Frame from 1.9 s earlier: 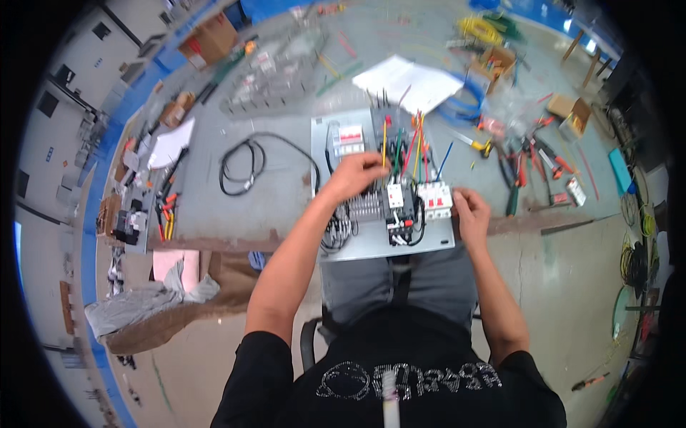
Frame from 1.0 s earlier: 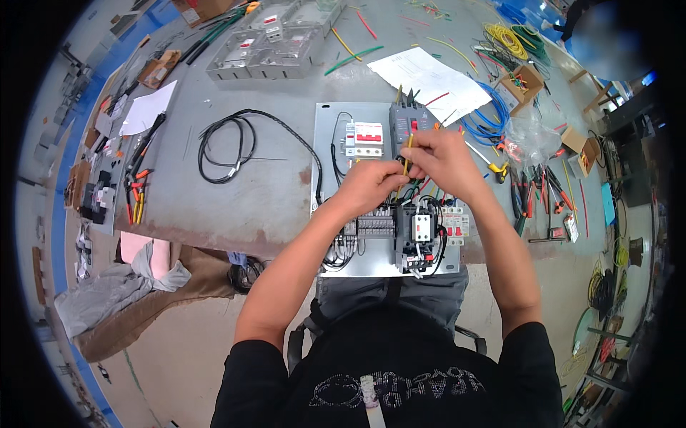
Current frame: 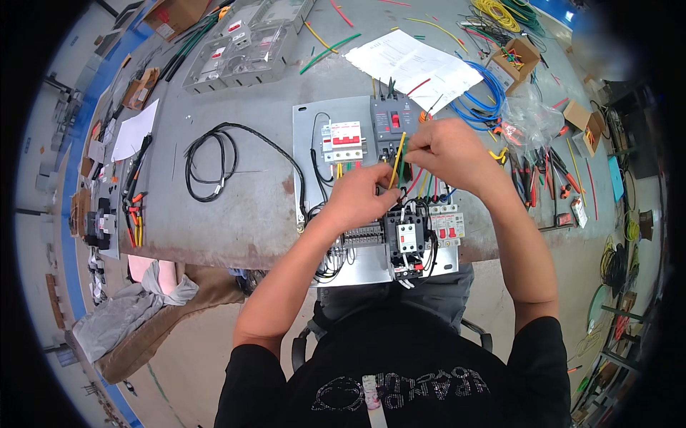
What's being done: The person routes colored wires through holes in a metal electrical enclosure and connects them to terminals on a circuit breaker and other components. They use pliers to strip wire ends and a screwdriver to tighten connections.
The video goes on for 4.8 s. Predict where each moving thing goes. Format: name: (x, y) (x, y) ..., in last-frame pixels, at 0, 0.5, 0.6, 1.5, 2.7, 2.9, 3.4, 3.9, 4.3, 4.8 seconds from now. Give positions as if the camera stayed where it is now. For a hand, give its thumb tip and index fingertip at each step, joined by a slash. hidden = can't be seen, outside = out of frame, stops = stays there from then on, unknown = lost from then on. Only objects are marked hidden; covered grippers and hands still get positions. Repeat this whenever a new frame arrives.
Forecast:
yellow wire: (398, 160) (369, 175) (371, 167) (376, 159) (386, 167) (381, 162) (385, 161) (377, 157) (367, 160) (381, 164)
green wire: (403, 166) (358, 148) (364, 141) (386, 163) (394, 181) (390, 175) (390, 162) (384, 156) (378, 158) (387, 167)
red wire: (415, 180) (415, 180) (415, 180) (415, 180) (402, 164) (397, 155) (396, 158) (386, 147) (382, 151) (394, 159)
left hand: (393, 194)/(390, 185) (386, 188)/(381, 189) (387, 186)/(386, 187) (388, 186)/(389, 192) (397, 193)/(397, 189) (396, 189)/(398, 176) (396, 187)/(396, 172) (395, 177)/(398, 171) (391, 179)/(390, 179) (392, 192)/(398, 184)
right hand: (414, 160)/(422, 152) (371, 155)/(379, 151) (376, 147)/(386, 146) (389, 140)/(400, 135) (400, 144)/(400, 141) (393, 133)/(396, 127) (388, 129)/(391, 125) (403, 188)/(408, 173) (402, 195)/(409, 186) (401, 156)/(402, 150)

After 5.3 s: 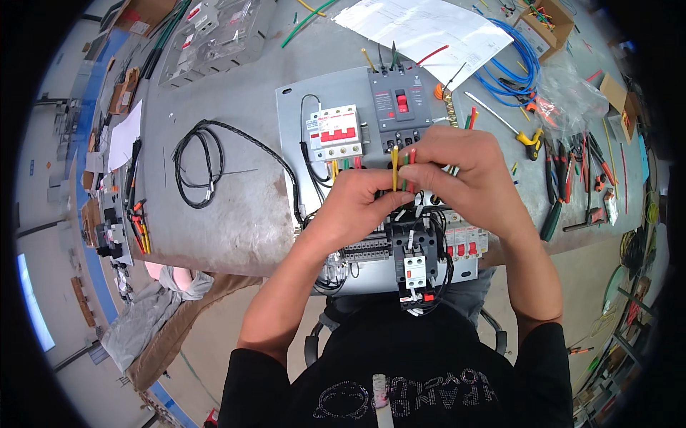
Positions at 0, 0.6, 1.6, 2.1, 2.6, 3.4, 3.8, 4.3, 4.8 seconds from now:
yellow wire: (396, 169) (382, 152) (372, 161) (377, 161) (384, 158) (377, 168) (380, 164) (382, 173) (378, 176)
green wire: (405, 163) (395, 168) (391, 177) (396, 173) (398, 165) (398, 145) stops
red wire: (412, 167) (396, 153) (390, 156) (399, 163) (395, 151) (382, 173) (384, 175) (386, 180) (388, 174)
left hand: (406, 199)/(411, 190) (395, 194)/(397, 177) (387, 207)/(393, 189) (389, 205)/(395, 184) (391, 203)/(398, 178) (389, 198)/(393, 182) (387, 197)/(391, 182) (386, 190)/(388, 183) (389, 190)/(390, 180)
right hand: (413, 168)/(425, 164) (393, 148)/(405, 151) (404, 143)/(404, 137) (396, 129)/(402, 152) (395, 119)/(415, 126) (388, 119)/(407, 120) (376, 138)/(393, 134) (384, 114)/(405, 117) (381, 115)/(409, 120)

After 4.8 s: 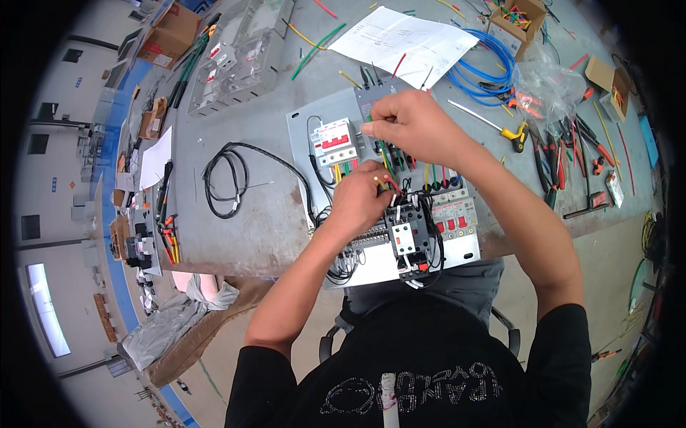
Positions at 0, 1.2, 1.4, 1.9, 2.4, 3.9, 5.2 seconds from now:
yellow wire: (378, 183) (385, 172) (383, 161) (382, 166) (375, 154) (376, 151) (383, 159)
green wire: (385, 153) (375, 136) (378, 144) (382, 144) (380, 149) (384, 153) (376, 173)
red wire: (392, 184) (401, 181) (401, 174) (396, 165) (390, 144) (392, 150) (385, 175)
left hand: (388, 194)/(389, 186) (393, 189)/(394, 183) (393, 188)/(395, 180) (394, 182)/(394, 167) (397, 177)/(397, 175) (400, 166)/(405, 158) (401, 171)/(405, 158)
right hand: (367, 127)/(392, 129) (386, 148)/(388, 141) (390, 147)/(392, 143) (402, 166)/(407, 161) (391, 135)/(393, 133) (387, 135)/(400, 147) (486, 205)/(485, 208)

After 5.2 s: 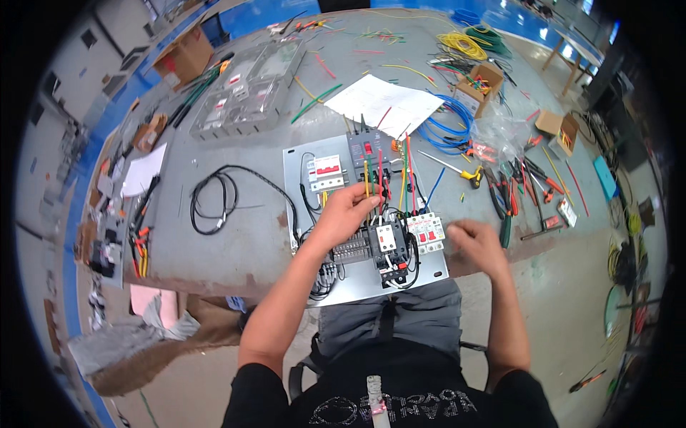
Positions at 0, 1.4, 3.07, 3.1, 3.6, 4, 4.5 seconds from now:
yellow wire: (367, 180) (351, 194) stops
dark cutting pliers: hidden hidden (523, 181) (523, 181) (516, 194) (493, 197) (496, 183)
left hand: (377, 199)/(381, 192) (368, 127)/(371, 126) (381, 126)/(380, 126) (380, 127)/(378, 126) (372, 126)/(371, 127) (367, 125)/(368, 123) (376, 123)/(379, 121)
right hand: (449, 227)/(448, 234) (359, 112)/(365, 117) (521, 175)/(518, 183) (522, 174)/(518, 183) (522, 187)/(518, 202) (485, 208)/(491, 202) (496, 198)/(501, 186)

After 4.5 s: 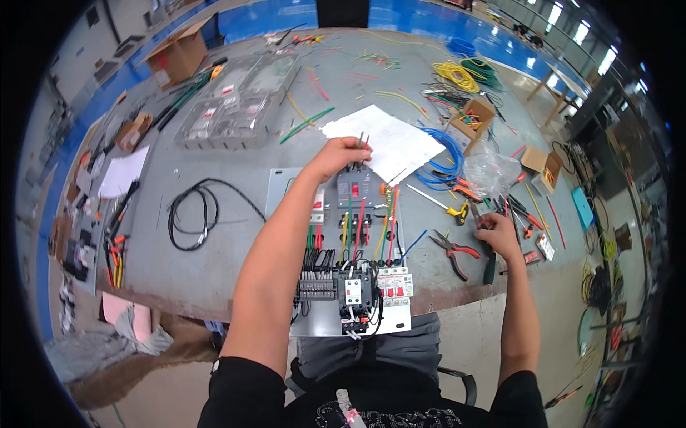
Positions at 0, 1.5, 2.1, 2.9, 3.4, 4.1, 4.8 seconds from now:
dark cutting pliers: (480, 219) (389, 142) (387, 143) (387, 144) (387, 141) (379, 135) (376, 137)
right hand: (480, 235)/(484, 222) (408, 154)/(393, 127) (405, 152)/(395, 128) (403, 150)/(401, 140) (397, 148)/(394, 140) (395, 138)/(381, 119) (391, 139)/(378, 122)

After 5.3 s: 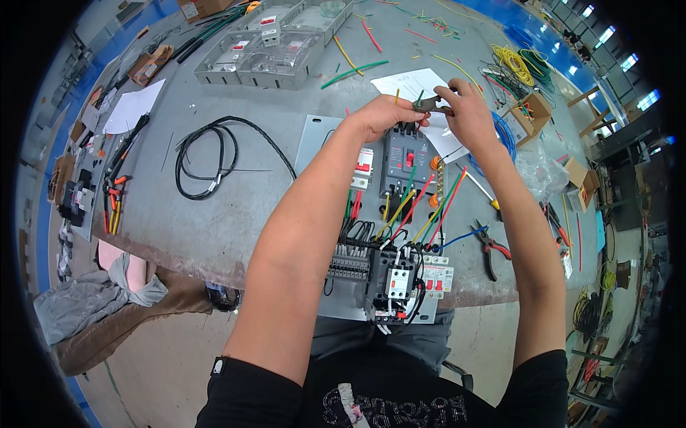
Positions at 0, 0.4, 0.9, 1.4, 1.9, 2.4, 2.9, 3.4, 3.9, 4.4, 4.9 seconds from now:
dark cutting pliers: (433, 105) (434, 106) (469, 90) (449, 105) (427, 102) (423, 101) (422, 104) (514, 183) (502, 193) (509, 204) (490, 232)
bunch of short colored wire leads: (414, 102) (412, 101) (408, 119) (408, 115) (408, 106) (408, 104) (407, 104) (415, 122) stops
left hand: (422, 116)/(426, 117) (423, 117)/(427, 117) (412, 122)/(418, 115) (404, 122)/(413, 117) (408, 113)/(411, 114) (409, 113)/(411, 117) (407, 117)/(409, 119) (398, 107)/(398, 101) (385, 210)/(391, 185) (393, 198)/(400, 198) (404, 200)/(412, 194)
right hand: (450, 108)/(438, 89) (449, 106)/(447, 96) (458, 97)/(467, 103) (452, 107)/(450, 99) (440, 105)/(427, 91) (437, 105)/(422, 85) (431, 104)/(432, 97) (502, 168)/(501, 182) (490, 195)/(488, 190) (501, 203)/(492, 199) (489, 242)/(491, 216)

